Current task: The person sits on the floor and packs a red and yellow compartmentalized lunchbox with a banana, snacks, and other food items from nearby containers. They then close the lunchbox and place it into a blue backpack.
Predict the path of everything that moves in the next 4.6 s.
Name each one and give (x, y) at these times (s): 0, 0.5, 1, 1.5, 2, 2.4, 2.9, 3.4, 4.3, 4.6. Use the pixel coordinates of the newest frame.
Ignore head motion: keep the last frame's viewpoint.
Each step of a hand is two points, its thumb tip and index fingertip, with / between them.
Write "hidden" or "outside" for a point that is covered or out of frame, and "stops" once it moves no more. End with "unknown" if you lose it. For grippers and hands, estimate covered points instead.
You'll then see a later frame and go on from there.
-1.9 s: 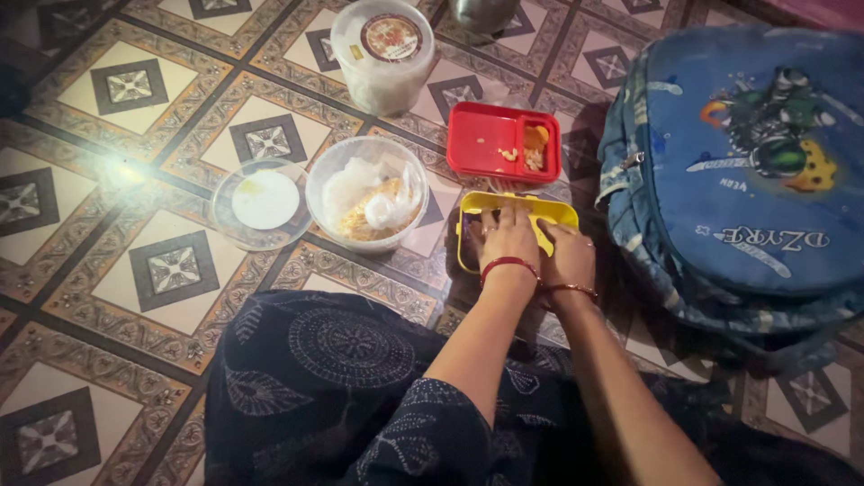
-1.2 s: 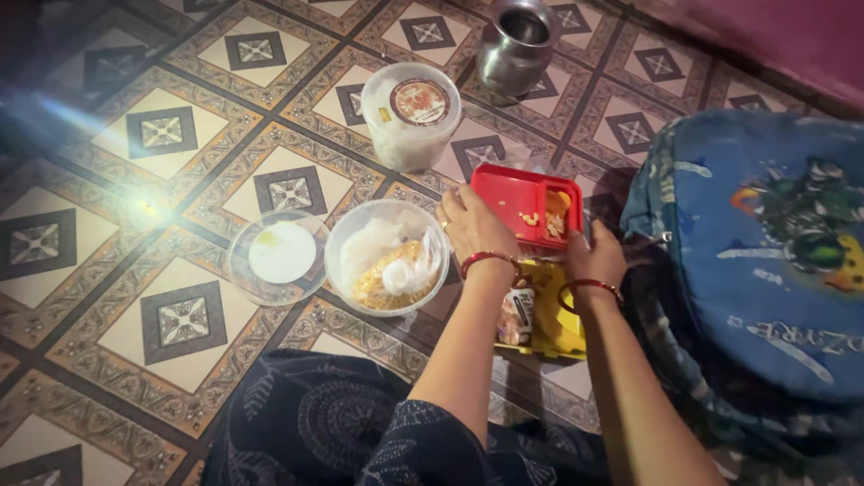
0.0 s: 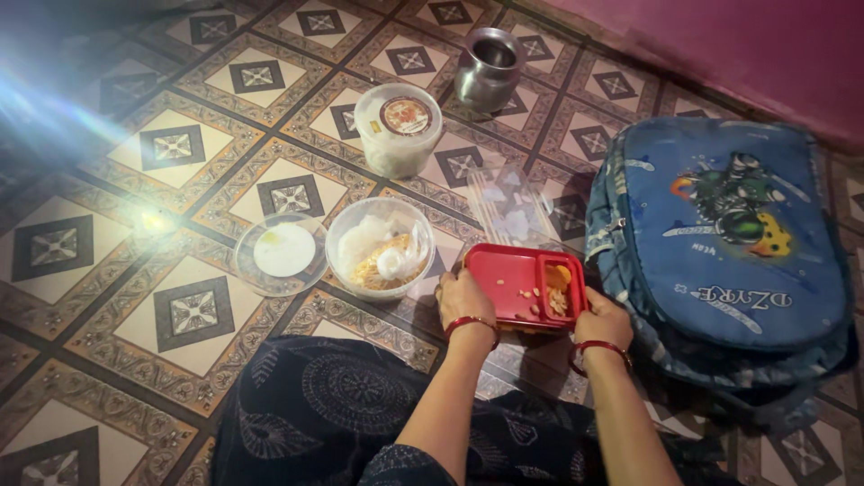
red lunchbox tray: (524, 286) (525, 284) (540, 250) (535, 243) (532, 247) (531, 250) (527, 258) (522, 266) (520, 287) (517, 289)
banana: (533, 302) (533, 302) (533, 302) (539, 301) (544, 300) (517, 306) (588, 311) (620, 289) (560, 275) (519, 274)
left hand: (470, 286)/(469, 277) (468, 272)/(465, 267) (482, 259)/(472, 253) (473, 251)/(466, 245) (475, 256)/(465, 252) (473, 260)/(463, 253) (466, 264)/(461, 261) (464, 267)/(461, 264) (467, 287)/(459, 265) (464, 288)/(455, 263)
right hand: (589, 314)/(588, 289) (588, 312)/(587, 288) (569, 311)/(572, 298) (517, 312)/(530, 305) (542, 308)/(556, 289) (511, 320)/(531, 312) (602, 300)/(611, 315) (640, 281)/(640, 305) (569, 282)/(563, 271) (526, 292)/(529, 270)

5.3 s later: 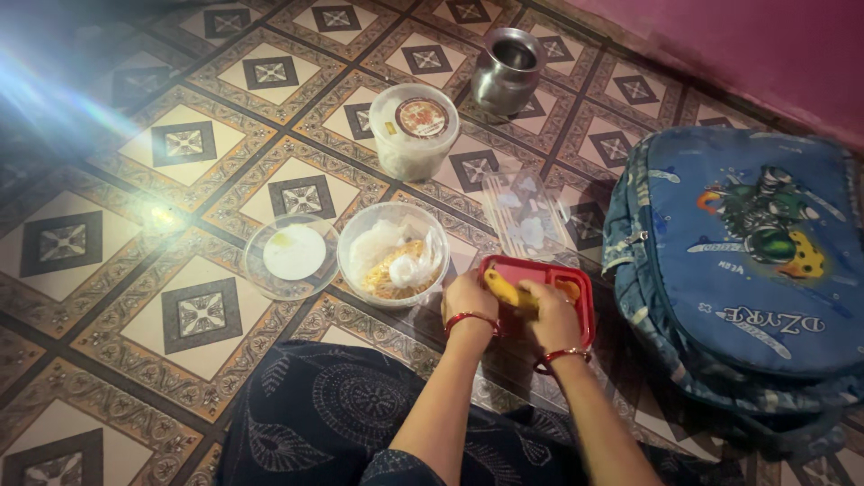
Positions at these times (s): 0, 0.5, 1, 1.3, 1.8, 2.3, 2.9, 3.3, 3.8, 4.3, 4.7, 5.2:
red lunchbox tray: (536, 301) (536, 302) (536, 301) (538, 300) (538, 298) (536, 303) (537, 302) (547, 285) (530, 217) (525, 202) (517, 203) (517, 203)
banana: (506, 289) (506, 290) (510, 291) (501, 291) (501, 286) (497, 197) stops
brown peanut snack packet: hidden hidden hidden hidden hidden hidden hidden hidden (511, 309) (511, 309) (523, 287) (516, 291)
left hand: (485, 281)/(484, 278) (491, 290)/(481, 281) (485, 287)/(478, 276) (488, 283)/(479, 274) (495, 286)/(481, 271) (481, 279)/(478, 277) (488, 281)/(484, 280) (500, 258)/(500, 260) (492, 206)/(488, 184) (517, 212)/(493, 183) (517, 261)/(489, 242) (526, 288)/(495, 252)
right hand: (527, 313)/(522, 284) (517, 314)/(519, 287) (528, 312)/(527, 286) (508, 310)/(513, 305) (508, 311)/(506, 294) (576, 308)/(587, 305) (577, 309)/(592, 308) (584, 287)/(603, 284) (572, 231)/(586, 225) (561, 228)/(575, 225) (528, 302)/(538, 295) (522, 307)/(529, 302)

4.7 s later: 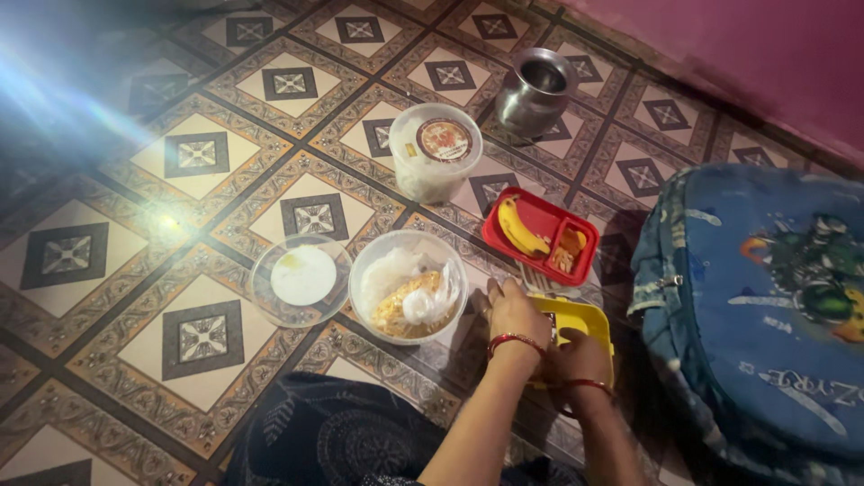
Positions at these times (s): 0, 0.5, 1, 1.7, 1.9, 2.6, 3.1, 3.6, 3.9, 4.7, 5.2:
plastic bag of yellow snack mix: (416, 302) (416, 302) (396, 302) (423, 194) (473, 245) (521, 354) (517, 342) (513, 368) (510, 365) (511, 358) (502, 347)
open clear plastic tub: (408, 286) (408, 286) (400, 287) (425, 258) (419, 245) stops
brown peanut snack packet: (547, 332) (551, 344) (556, 361) stops
left hand: (543, 305)/(513, 282) (551, 336)/(520, 293) (455, 305)/(421, 279) (410, 175)/(409, 175) (463, 220)/(454, 214) (509, 337)/(501, 330) (528, 339)/(510, 326) (520, 339)/(512, 342) (502, 326)/(499, 320) (508, 331)/(502, 322) (502, 305)/(488, 309)
right hand: (549, 345)/(559, 337) (542, 348)/(549, 342) (459, 304)/(465, 286) (454, 274)/(472, 266) (483, 305)/(482, 305) (520, 366)/(517, 359) (536, 346)/(541, 350) (527, 350)/(525, 343) (527, 344)/(526, 335) (563, 329)/(550, 322) (535, 354)/(533, 340)

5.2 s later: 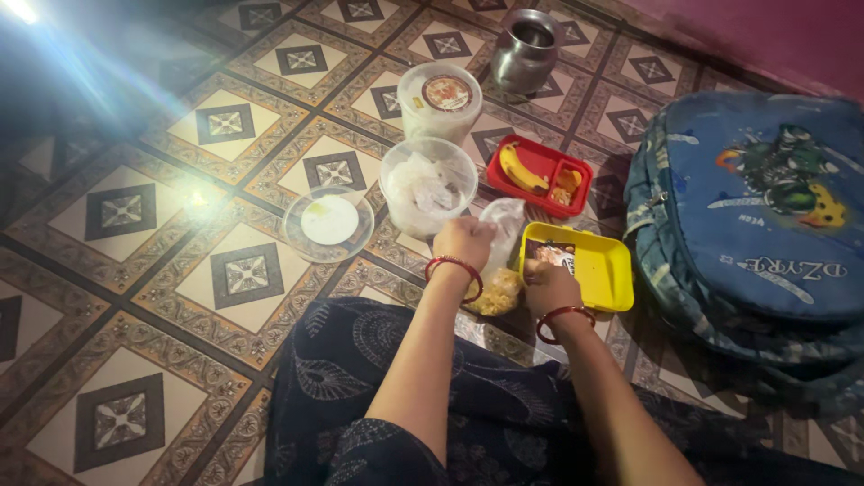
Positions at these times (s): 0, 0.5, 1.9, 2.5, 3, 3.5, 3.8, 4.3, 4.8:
plastic bag of yellow snack mix: (498, 267) (491, 247) (485, 264) (475, 255) (486, 257) (495, 258) (459, 265) stops
left hand: (495, 226)/(484, 234) (458, 201)/(460, 214) (441, 229)/(442, 231) (444, 221)/(443, 216) (465, 223)/(464, 214) (472, 224)/(468, 217) (501, 192)/(497, 200) (595, 260)/(590, 248) (567, 238)/(567, 248)
right hand: (528, 273)/(527, 264) (536, 222)/(531, 221) (484, 292)/(504, 270) (469, 270)/(457, 242) (470, 251)/(473, 251) (494, 240)/(478, 236) (513, 233)/(499, 234) (612, 237)/(594, 232) (604, 255)/(596, 255)

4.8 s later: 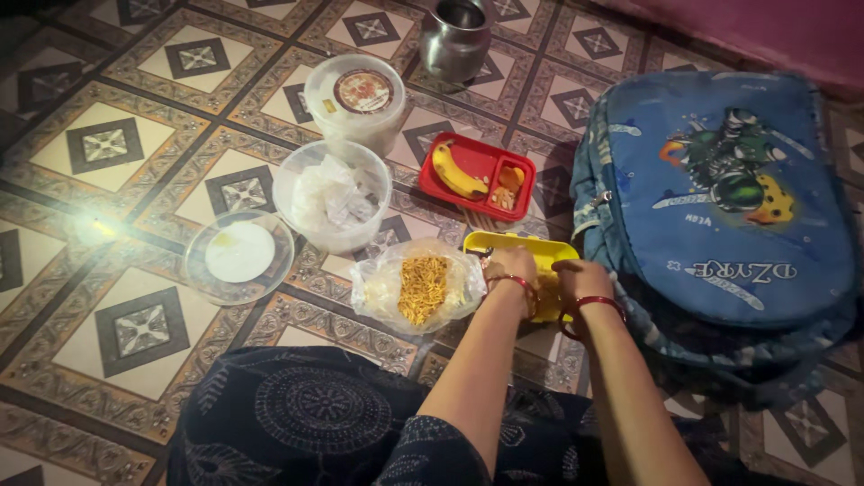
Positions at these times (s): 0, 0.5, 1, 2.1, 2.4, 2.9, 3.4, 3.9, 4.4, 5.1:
left hand: (521, 249)/(522, 258) (546, 250)/(542, 253) (426, 262)/(420, 266) (416, 272)/(414, 277) (404, 278)/(407, 282) (435, 252)/(449, 251) (556, 263)/(552, 268) (572, 256)/(560, 259) (553, 253)/(539, 267) (405, 247)/(397, 244)
right hand: (558, 269)/(551, 268) (538, 258)/(540, 247) (420, 275)/(427, 269) (409, 269)/(404, 272) (417, 273)/(401, 276) (467, 250)/(450, 249) (562, 260)/(553, 257) (573, 267)/(584, 266) (541, 259)/(537, 254) (424, 301)/(433, 286)

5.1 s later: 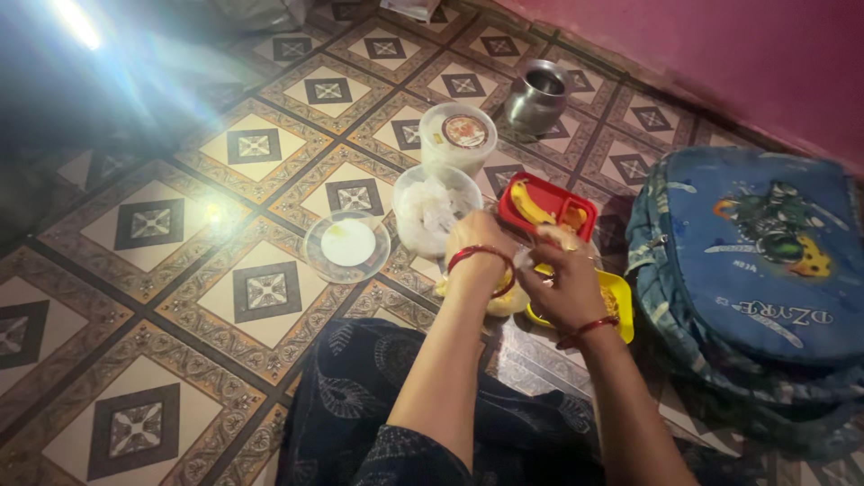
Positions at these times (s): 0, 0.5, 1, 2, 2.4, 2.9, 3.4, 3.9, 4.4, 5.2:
plastic bag of yellow snack mix: (504, 283) (523, 322) (521, 298) (506, 277) (511, 236) (432, 183) (408, 172) (404, 178) (414, 181) (414, 181)
round clear lid with white label: (347, 244) (347, 244) (347, 244) (347, 244) (347, 244) (347, 244) (347, 244) (347, 244) (350, 224) (422, 195)
open clear plastic tub: (436, 208) (436, 208) (436, 208) (436, 208) (436, 208) (425, 190) (432, 188) (427, 195) (437, 188) (437, 188)
left hand: (500, 235)/(491, 234) (563, 275)/(559, 267) (531, 255)/(524, 243) (502, 252)/(499, 256) (504, 211)/(505, 208) (434, 174)/(428, 165) (424, 187)/(425, 188) (428, 198)/(429, 194) (385, 233)/(380, 236) (408, 160)/(402, 165)
right hand: (522, 271)/(528, 263) (572, 250)/(565, 248) (530, 275)/(526, 268) (494, 299)/(500, 277) (513, 226)/(528, 227) (448, 194)/(446, 158) (437, 189)/(438, 185) (439, 204)/(437, 195) (399, 242)/(402, 238) (420, 186)/(411, 177)

